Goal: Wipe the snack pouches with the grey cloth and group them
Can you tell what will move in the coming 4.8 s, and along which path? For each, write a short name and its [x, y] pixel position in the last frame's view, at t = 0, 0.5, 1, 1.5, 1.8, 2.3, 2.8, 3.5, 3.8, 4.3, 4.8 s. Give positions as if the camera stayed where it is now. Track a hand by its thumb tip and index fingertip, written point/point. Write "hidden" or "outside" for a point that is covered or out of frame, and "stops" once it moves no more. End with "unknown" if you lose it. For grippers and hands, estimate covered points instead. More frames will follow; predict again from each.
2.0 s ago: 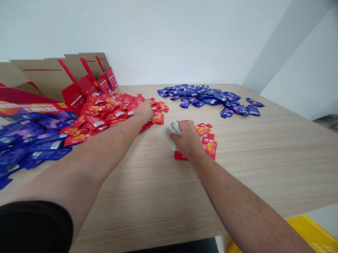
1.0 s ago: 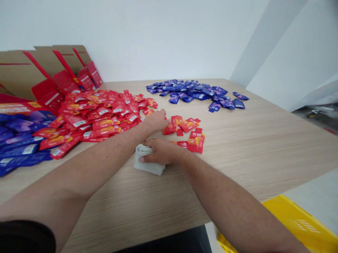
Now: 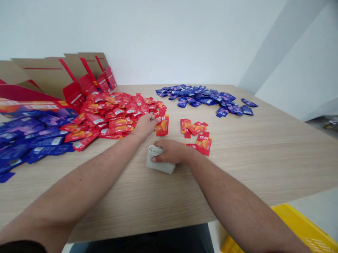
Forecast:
rolled grey cloth: [160, 160] [156, 142] [155, 146] [157, 143] [161, 139] [161, 138] [148, 158] [170, 131] [159, 143] [158, 142] [153, 146]
red snack pouch: [162, 126] [150, 160] [146, 162] [146, 164] [148, 165] [147, 162] [142, 144] [149, 154] [143, 148] [142, 149] [142, 158]
left hand: [159, 121]/[155, 124] [148, 145]/[145, 148] [148, 148]/[143, 152] [147, 151]/[145, 154] [148, 154]/[144, 159] [148, 152]/[143, 154] [143, 144]/[138, 145] [146, 146]/[142, 146] [144, 140]/[142, 140] [141, 139]/[142, 142] [147, 146]/[143, 149]
right hand: [152, 161]/[155, 155] [150, 140]/[159, 140] [150, 143]/[158, 142] [152, 141]/[160, 140] [154, 137]/[162, 138] [154, 137]/[162, 137] [141, 161]/[148, 155] [163, 127]/[169, 128] [152, 137]/[157, 136] [153, 137]/[162, 138] [148, 143]/[158, 141]

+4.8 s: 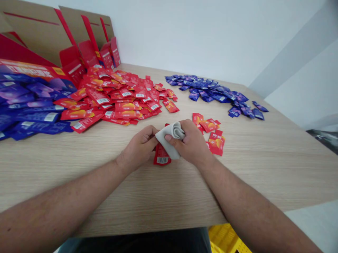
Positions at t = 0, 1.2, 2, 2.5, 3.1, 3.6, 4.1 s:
rolled grey cloth: [171, 138] [164, 148] [171, 144] [180, 130] [173, 135] [167, 141] [167, 142]
red snack pouch: [162, 151] [163, 132] [158, 125] [161, 125] [167, 104] stops
left hand: [164, 138]/[159, 141] [160, 135]/[155, 136] [151, 126]/[147, 127] [157, 116]/[153, 117] [169, 95]/[166, 91] [194, 124]/[198, 124] [196, 125]/[195, 129]
right hand: [166, 134]/[176, 133] [159, 148]/[165, 143] [165, 147]/[171, 141] [177, 127]/[183, 128] [170, 134]/[174, 131] [165, 138]/[169, 131] [164, 138]/[168, 134]

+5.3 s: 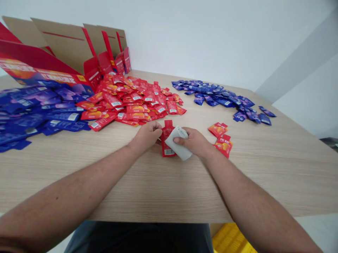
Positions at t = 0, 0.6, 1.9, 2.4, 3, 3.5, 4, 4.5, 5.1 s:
rolled grey cloth: [178, 143] [182, 137] [176, 142] [174, 144] [193, 125] [173, 142] [183, 132] [172, 144] [173, 144]
red snack pouch: [168, 141] [176, 157] [170, 148] [167, 144] [176, 150] [162, 144] [171, 148] [168, 138] [167, 136]
left hand: [163, 133]/[161, 132] [169, 144]/[166, 146] [167, 136]/[164, 136] [164, 135]/[161, 132] [171, 138]/[166, 139] [170, 131]/[166, 129] [171, 137]/[167, 140] [167, 133]/[165, 135] [166, 132]/[164, 133]
right hand: [172, 141]/[174, 138] [176, 135]/[182, 135] [169, 142]/[177, 140] [166, 148]/[174, 144] [188, 120]/[190, 120] [167, 139]/[174, 137] [176, 131]/[185, 132] [167, 147]/[173, 143] [166, 146]/[174, 142]

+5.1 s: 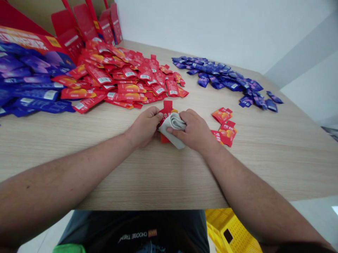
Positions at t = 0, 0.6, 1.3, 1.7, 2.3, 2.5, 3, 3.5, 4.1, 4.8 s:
rolled grey cloth: [172, 129] [195, 108] [187, 115] [184, 115] [159, 144] [159, 147] [157, 148] [159, 156] [181, 112] [179, 121]
red snack pouch: [166, 121] [174, 141] [162, 83] [167, 77] hidden hidden hidden hidden hidden hidden
red snack pouch: [216, 136] [216, 136] [216, 136] [216, 136] [216, 136] [218, 137] [208, 134] [177, 111] [157, 126] [158, 136]
left hand: [164, 116]/[162, 117] [173, 129]/[169, 132] [163, 71]/[158, 71] [166, 71]/[163, 67] [206, 130]/[210, 125] [212, 141]/[213, 130] [207, 130]/[199, 131] [170, 104]/[164, 109] [161, 119]/[158, 121] [165, 128]/[160, 130]
right hand: [165, 132]/[174, 128] [189, 106]/[196, 109] [183, 111]/[189, 113] [180, 113]/[186, 114] [154, 146]/[154, 133] [153, 149]/[149, 129] [152, 151]/[148, 128] [153, 164]/[159, 151] [176, 108]/[181, 107] [172, 119]/[180, 119]

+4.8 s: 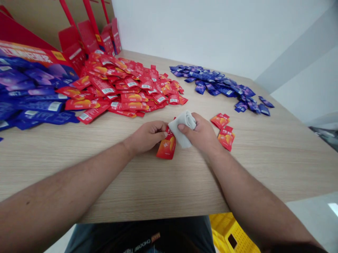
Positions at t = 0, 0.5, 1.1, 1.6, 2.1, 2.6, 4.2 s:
rolled grey cloth: [182, 128] [187, 123] [179, 133] [177, 135] [170, 142] [175, 135] [179, 129]
red snack pouch: [167, 145] [171, 149] [170, 149] [169, 146] [169, 132] [171, 128] hidden
left hand: [170, 136]/[165, 137] [170, 141]/[164, 142] [170, 137]/[166, 139] [169, 134]/[164, 136] [167, 128]/[163, 131] [166, 128]/[160, 131] unknown
right hand: [176, 127]/[183, 126] [180, 122]/[184, 122] [177, 128]/[183, 127] [174, 130]/[182, 130] [167, 140]/[176, 137] [169, 136]/[175, 133] [174, 124]/[179, 126]

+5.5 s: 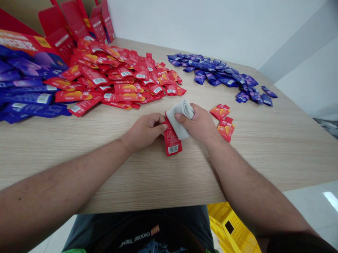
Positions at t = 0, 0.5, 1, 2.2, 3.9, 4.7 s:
rolled grey cloth: [180, 118] [172, 127] [179, 124] [179, 116] [174, 119] [171, 128]
red snack pouch: [172, 138] [164, 120] [168, 133] hidden hidden hidden
red snack pouch: [220, 111] [220, 111] [220, 111] [220, 111] [203, 80] [166, 117]
left hand: [168, 128]/[164, 130] [162, 121]/[157, 119] [163, 123]/[159, 121] [156, 65]/[149, 55] [198, 78]/[195, 81] [165, 120]/[159, 121]
right hand: [174, 117]/[181, 118] [166, 129]/[174, 125] [174, 123]/[181, 121] [177, 112]/[182, 115] [172, 117]/[176, 115] [171, 123]/[176, 120]

